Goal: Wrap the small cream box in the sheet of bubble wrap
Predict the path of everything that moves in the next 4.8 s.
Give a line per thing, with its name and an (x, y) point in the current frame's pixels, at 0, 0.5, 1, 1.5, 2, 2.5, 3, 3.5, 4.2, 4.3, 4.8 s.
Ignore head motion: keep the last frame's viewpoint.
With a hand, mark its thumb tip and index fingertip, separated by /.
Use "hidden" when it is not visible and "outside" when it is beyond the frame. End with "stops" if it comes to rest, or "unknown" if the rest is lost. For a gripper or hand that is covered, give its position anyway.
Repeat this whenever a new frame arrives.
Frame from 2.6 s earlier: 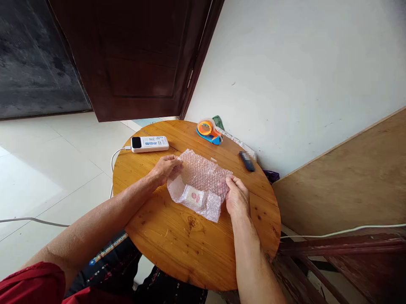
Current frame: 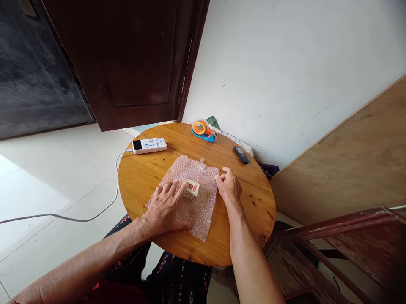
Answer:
small cream box: (192, 188) (192, 188) (195, 188) (239, 194) (242, 192) (242, 192) (242, 192) (242, 192) (240, 195) (242, 193) (203, 180)
pink bubble wrap sheet: (187, 195) (187, 194) (187, 194) (187, 194) (187, 194) (189, 195) (188, 196) (189, 187) stops
left hand: (188, 225)/(187, 183) (190, 228)/(191, 182) (191, 230)/(191, 182) (191, 231)/(193, 196) (191, 228)/(196, 194) (203, 217)/(205, 192) (207, 219)/(205, 193) (207, 222)/(206, 194) (201, 223)/(204, 194) (201, 223)/(204, 194) (198, 210)/(205, 187)
right hand: (218, 176)/(221, 168) (219, 175)/(222, 168) (198, 195)/(193, 179) (236, 195)/(241, 182) (205, 184)/(203, 177) (212, 179)/(206, 175) (209, 168)/(207, 168) (210, 164)/(210, 160) (238, 197)/(244, 189) (238, 193)/(243, 185) (202, 179)/(206, 174)

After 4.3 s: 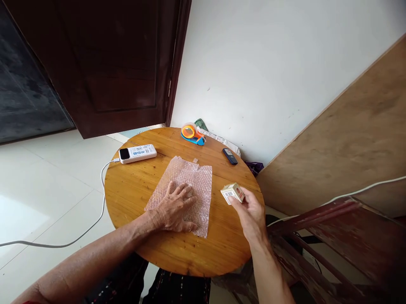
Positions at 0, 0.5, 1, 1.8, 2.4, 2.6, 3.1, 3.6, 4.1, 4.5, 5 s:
small cream box: (232, 194) (194, 185) (185, 190) (185, 189) (184, 190) (184, 190) (185, 189) (184, 193) stops
pink bubble wrap sheet: (183, 194) (183, 194) (183, 194) (183, 194) (183, 194) (182, 195) (186, 183) (188, 182) (187, 182) (187, 184) (187, 186)
left hand: (196, 230)/(196, 199) (191, 217)/(196, 192) (170, 210)/(174, 184) (166, 209)/(172, 184) (162, 218)/(169, 214) (165, 216)/(166, 217) (172, 193)/(174, 194) (179, 192)/(179, 187) (185, 187)/(182, 187) (184, 190)/(177, 192) (182, 190)/(178, 191)
right hand: (228, 195)/(233, 186) (194, 185)/(196, 179) (187, 197)/(189, 178) (188, 198)/(188, 178) (187, 197)/(187, 184) (187, 197)/(187, 184) (203, 186)/(196, 177) (194, 191)/(195, 192) (194, 188)/(193, 190) (192, 191)/(193, 194) (193, 192)/(194, 194)

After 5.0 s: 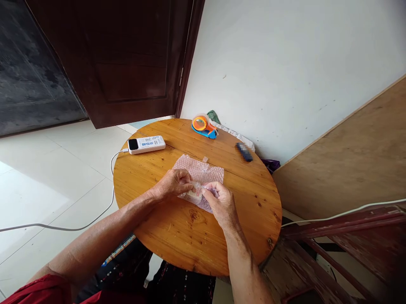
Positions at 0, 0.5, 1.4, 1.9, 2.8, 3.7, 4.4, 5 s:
left hand: (192, 186)/(188, 187) (193, 187)/(195, 181) (172, 178)/(168, 171) unknown
right hand: (204, 189)/(204, 191) (218, 192)/(213, 190) (189, 193)/(186, 188) (189, 192)/(187, 183) (219, 199)/(226, 189) (202, 184)/(208, 172) (212, 187)/(215, 173) (204, 191)/(197, 190)

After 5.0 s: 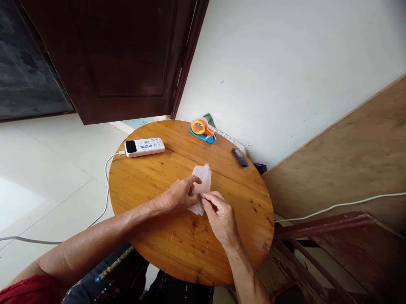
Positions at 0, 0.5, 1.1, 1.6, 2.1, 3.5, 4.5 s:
small cream box: (198, 196) (198, 196) (198, 196) (198, 196) (198, 196) (194, 209) (198, 194)
pink bubble wrap sheet: (200, 187) (201, 184) (201, 188) (202, 189) (202, 188) (194, 209) (199, 192)
left hand: (194, 196)/(201, 185) (200, 191)/(199, 185) (195, 194)/(201, 181) (195, 197)/(207, 181) (195, 196)/(203, 188) (184, 209)/(201, 195) (201, 195)/(200, 172)
right hand: (205, 198)/(198, 197) (205, 209)/(195, 203) (220, 193)/(215, 189) (208, 170)/(206, 159) (208, 178)/(208, 178) (199, 218)/(195, 201) (207, 179)/(208, 171)

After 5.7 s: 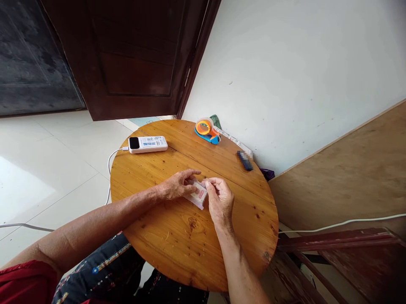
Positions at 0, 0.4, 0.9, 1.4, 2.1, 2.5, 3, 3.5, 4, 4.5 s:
left hand: (196, 190)/(202, 173) (198, 187)/(200, 177) (198, 190)/(201, 176) (193, 184)/(197, 171) (197, 189)/(196, 166) (199, 190)/(198, 167) (198, 189)/(200, 176) (200, 191)/(199, 173) stops
right hand: (207, 181)/(206, 181) (203, 191)/(198, 193) (206, 194)/(200, 189) (214, 189)/(210, 185) (210, 177)/(208, 186) (205, 176)/(206, 179) (202, 193)/(194, 191) (209, 189)/(205, 182) (204, 196)/(200, 190) (205, 195)/(202, 193)

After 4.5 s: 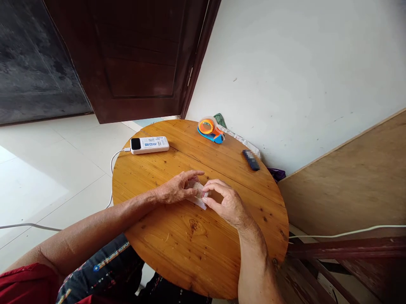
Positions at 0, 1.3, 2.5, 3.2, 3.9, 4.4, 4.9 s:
small cream box: (198, 194) (197, 192) (200, 197) (181, 221) (182, 208) (185, 200) (189, 199)
pink bubble wrap sheet: (198, 194) (197, 191) (200, 193) (193, 206) (195, 196) (196, 188) (198, 184)
left hand: (201, 193)/(205, 174) (191, 184)/(194, 170) (193, 200)/(203, 173) (198, 192)/(207, 182) (191, 170)/(198, 168) (199, 184)/(189, 172) (182, 161)/(176, 165)
right hand: (207, 196)/(203, 195) (200, 202)/(201, 193) (218, 182)/(216, 185) (233, 174)/(232, 177) (222, 174)/(221, 185) (219, 175)/(211, 173) (231, 173)/(229, 177)

